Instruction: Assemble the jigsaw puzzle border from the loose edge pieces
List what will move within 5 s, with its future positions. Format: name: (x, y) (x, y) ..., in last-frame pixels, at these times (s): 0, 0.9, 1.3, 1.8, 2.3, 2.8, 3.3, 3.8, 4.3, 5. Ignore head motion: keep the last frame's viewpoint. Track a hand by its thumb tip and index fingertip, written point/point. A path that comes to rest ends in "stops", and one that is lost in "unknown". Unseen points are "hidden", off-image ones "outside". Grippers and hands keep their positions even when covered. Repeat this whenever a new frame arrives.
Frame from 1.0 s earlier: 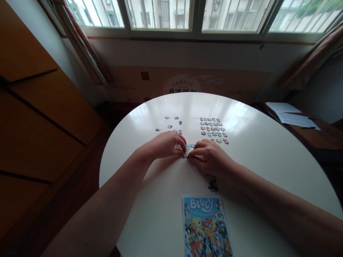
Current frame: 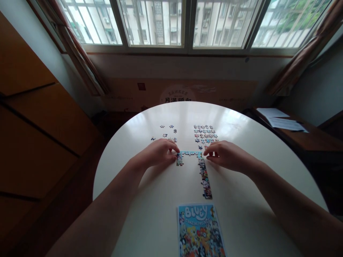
left hand: (176, 157)/(181, 156) (178, 157)/(182, 157) (178, 157)/(182, 157) (176, 147)/(178, 149) (136, 119)/(139, 114) (150, 126)/(153, 119) (151, 128)/(156, 121) (144, 127)/(149, 122) (149, 128)/(155, 126) (162, 141)/(165, 141)
right hand: (209, 157)/(204, 159) (204, 155)/(201, 159) (205, 154)/(202, 159) (206, 156)/(201, 159) (204, 154)/(201, 158) (206, 145)/(202, 146) (208, 143)/(211, 152) (209, 142)/(210, 151) (209, 140)/(212, 151) (210, 140)/(210, 150)

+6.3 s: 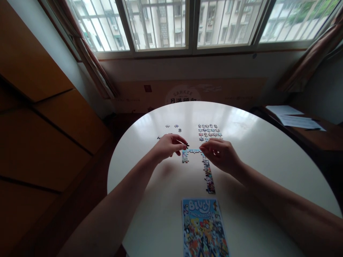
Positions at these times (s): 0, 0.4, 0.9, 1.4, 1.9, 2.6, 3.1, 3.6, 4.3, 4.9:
blue and white jigsaw edge piece: (188, 145) (193, 153) (193, 154) (190, 157) (185, 165) (183, 164) (183, 165) stops
left hand: (185, 147)/(186, 146) (192, 155)/(192, 152) (193, 157)/(191, 154) (184, 151)/(184, 151) (180, 155)/(185, 152) (184, 159)/(186, 154) (184, 159)/(187, 154) (186, 159)/(188, 153) (187, 160)/(187, 153) (187, 163)/(187, 154)
right hand: (203, 149)/(201, 152) (198, 155)/(195, 155) (197, 157)/(194, 158) (195, 160)/(192, 162) (189, 167)/(186, 169) (188, 168)/(184, 169) (188, 167)/(185, 169) (191, 166)/(188, 167) (193, 158)/(195, 165) (191, 163)/(193, 169)

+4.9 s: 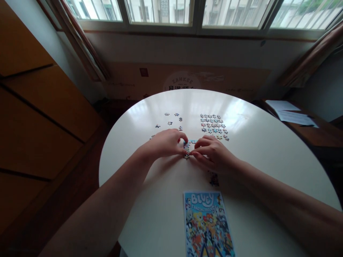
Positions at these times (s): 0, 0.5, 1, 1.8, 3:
left hand: (188, 154)/(187, 144) (187, 153)/(187, 144) (188, 151)/(186, 143) (187, 150)/(185, 143) (151, 106)/(154, 117)
right hand: (193, 154)/(194, 160) (192, 155)/(190, 160) (213, 143)/(212, 146) (212, 156)/(215, 157) (213, 136)/(218, 145)

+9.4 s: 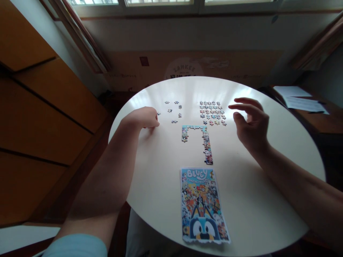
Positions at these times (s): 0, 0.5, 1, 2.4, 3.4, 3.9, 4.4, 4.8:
orange multicolored jigsaw edge piece: (158, 125) (157, 126) (156, 126) (187, 134) (194, 139) (191, 141) (188, 142) (183, 143)
left hand: (154, 127)/(154, 127) (150, 128)/(150, 127) (150, 128)/(151, 127) (183, 140)/(183, 136) (192, 144)/(192, 141) (181, 126)/(180, 126) (181, 133)/(184, 129) (182, 135)/(187, 130)
right hand: (235, 113)/(229, 109) (233, 114)/(226, 114) (231, 115)/(224, 117) (198, 139)/(194, 141) (200, 140)/(193, 142) (198, 141)/(196, 144) (194, 141)/(192, 146) (188, 142)/(184, 145)

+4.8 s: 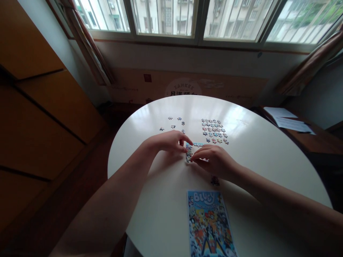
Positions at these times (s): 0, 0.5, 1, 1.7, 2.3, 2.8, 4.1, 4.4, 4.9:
left hand: (188, 152)/(192, 147) (188, 155)/(192, 149) (188, 156)/(192, 149) (189, 158)/(192, 148) (190, 160)/(193, 148) stops
right hand: (194, 160)/(191, 163) (195, 163)/(189, 166) (195, 163)/(192, 168) (202, 159)/(195, 163) (197, 163)/(192, 165) stops

